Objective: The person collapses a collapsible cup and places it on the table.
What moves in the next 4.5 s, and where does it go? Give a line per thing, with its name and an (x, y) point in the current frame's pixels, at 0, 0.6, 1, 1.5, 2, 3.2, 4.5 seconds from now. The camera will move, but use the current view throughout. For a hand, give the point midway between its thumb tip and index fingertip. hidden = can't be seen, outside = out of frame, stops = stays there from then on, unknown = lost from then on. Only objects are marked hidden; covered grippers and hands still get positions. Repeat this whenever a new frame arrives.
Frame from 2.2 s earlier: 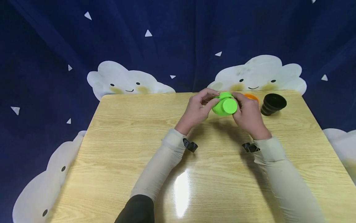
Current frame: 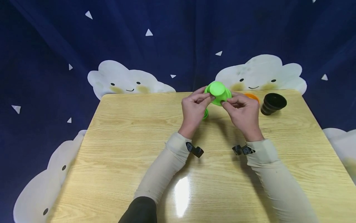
right hand: (225, 102) (226, 98) (227, 97) (233, 97) (234, 91) (233, 91) (228, 95)

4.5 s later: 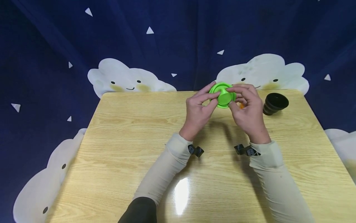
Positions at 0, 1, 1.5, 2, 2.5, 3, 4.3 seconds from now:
right hand: (229, 95) (228, 96) (230, 99) (233, 97) (235, 95) (235, 95) (237, 97)

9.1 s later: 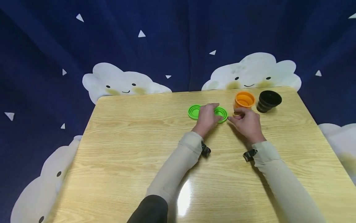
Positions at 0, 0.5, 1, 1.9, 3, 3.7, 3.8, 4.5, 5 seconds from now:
orange collapsible cup: (244, 101) (244, 101) (246, 101) (246, 100) (234, 100) (220, 105) (220, 105) (218, 106) (216, 110)
left hand: (222, 110) (230, 103) (237, 100) (242, 100) (225, 98) (213, 104) (212, 104) (211, 106) (210, 107)
right hand: (233, 114) (247, 110) (253, 108) (251, 103) (239, 99) (225, 103) (224, 103) (220, 106) (220, 107)

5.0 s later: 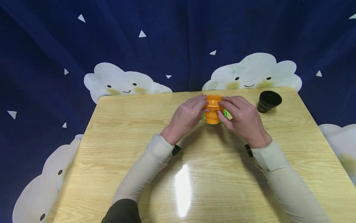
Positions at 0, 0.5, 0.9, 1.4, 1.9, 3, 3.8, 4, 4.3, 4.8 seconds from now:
orange collapsible cup: (213, 108) (212, 114) (214, 112) (220, 105) (220, 104) (216, 100) (215, 94) (216, 94) (217, 95) (221, 97)
left hand: (210, 106) (210, 104) (211, 103) (213, 110) (213, 109) (212, 101) (211, 96) (211, 96) (212, 97) (217, 101)
right hand: (220, 107) (219, 106) (220, 103) (227, 102) (228, 100) (227, 97) (221, 104) stops

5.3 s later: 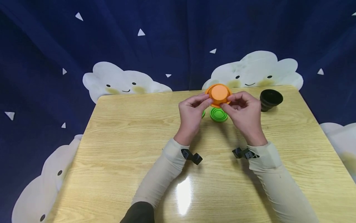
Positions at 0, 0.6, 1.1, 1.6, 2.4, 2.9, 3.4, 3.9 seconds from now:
right hand: (226, 101) (231, 94) (233, 95) (234, 95) (225, 97) (225, 98) (222, 99) (230, 94)

